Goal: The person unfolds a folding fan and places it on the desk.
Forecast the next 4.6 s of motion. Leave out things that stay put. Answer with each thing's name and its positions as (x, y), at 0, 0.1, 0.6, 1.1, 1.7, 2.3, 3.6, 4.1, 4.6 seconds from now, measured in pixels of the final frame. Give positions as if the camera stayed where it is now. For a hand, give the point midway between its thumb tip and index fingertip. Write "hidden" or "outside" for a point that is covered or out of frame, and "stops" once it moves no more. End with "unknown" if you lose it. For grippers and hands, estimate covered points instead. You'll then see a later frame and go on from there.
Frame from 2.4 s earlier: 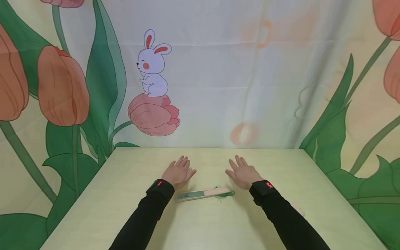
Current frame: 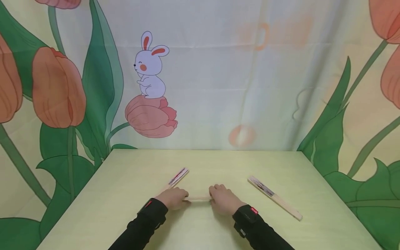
green folding fan with tassel: (199, 199) (200, 197) (197, 186) (201, 167) (203, 158) (205, 160) (203, 156) (205, 154) (206, 154)
left hand: (187, 201) (188, 200) (184, 176) (193, 163) (202, 157) (203, 159) (202, 159) stops
right hand: (211, 197) (211, 197) (202, 193) (203, 178) (202, 163) (200, 164) (202, 163) (208, 164) (212, 160)

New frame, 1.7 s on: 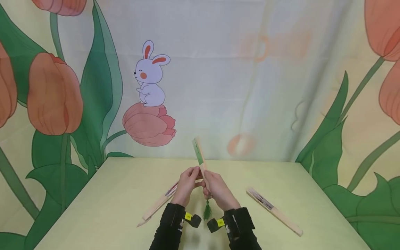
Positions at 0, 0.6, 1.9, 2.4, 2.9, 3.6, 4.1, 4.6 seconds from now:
right hand: (201, 173) (199, 174) (201, 173) (208, 174) (212, 171) (213, 168) stops

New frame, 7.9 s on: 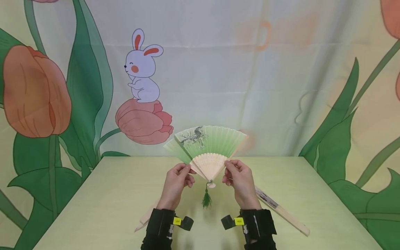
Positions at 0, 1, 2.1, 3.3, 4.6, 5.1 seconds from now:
green folding fan with tassel: (208, 151) (206, 150) (207, 149) (209, 145) (210, 149) (189, 151)
left hand: (192, 165) (187, 163) (187, 162) (186, 162) (189, 164) (167, 169)
right hand: (224, 162) (224, 162) (228, 161) (233, 158) (235, 160) (210, 157)

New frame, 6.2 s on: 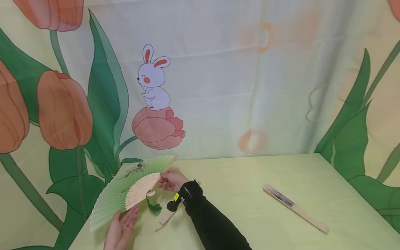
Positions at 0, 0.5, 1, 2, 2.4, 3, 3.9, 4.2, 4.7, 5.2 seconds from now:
green folding fan with tassel: (134, 185) (133, 190) (134, 192) stops
white folding fan with red blossoms: (169, 213) (169, 213) (169, 213) (169, 213) (169, 213) (187, 200) (189, 200) (196, 200) (215, 189) (234, 187)
left hand: (127, 204) (124, 211) (125, 213) (169, 190) (183, 190) (182, 196) (181, 200) (188, 200) (205, 185) (219, 181)
right hand: (161, 174) (158, 178) (158, 181) (189, 186) (200, 191) (200, 201) (194, 204) (191, 199) (203, 182) (217, 181)

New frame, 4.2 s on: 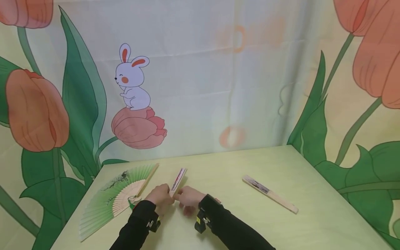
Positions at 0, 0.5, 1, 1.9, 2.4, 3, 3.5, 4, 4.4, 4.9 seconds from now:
white folding fan with red blossoms: (173, 191) (188, 180) (204, 178) (203, 179) (204, 178) (203, 177) (203, 175) (203, 171) stops
left hand: (172, 196) (187, 181) (201, 176) (199, 178) (199, 179) (197, 178) (196, 177) stops
right hand: (174, 195) (185, 178) (199, 176) (200, 180) (203, 180) (205, 179) (206, 176) (208, 173) (210, 172) (212, 172)

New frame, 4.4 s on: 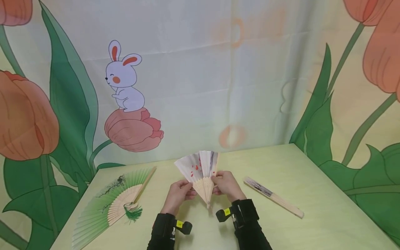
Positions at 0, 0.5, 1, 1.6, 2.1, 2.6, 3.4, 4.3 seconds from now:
white folding fan with red blossoms: (202, 178) (202, 176) (202, 174) (202, 174) (200, 172) (202, 171) stops
left hand: (193, 181) (193, 181) (191, 180) (189, 179) (187, 178) (186, 178) stops
right hand: (210, 175) (212, 175) (214, 175) (216, 174) (217, 174) (219, 173) (220, 173) (221, 171)

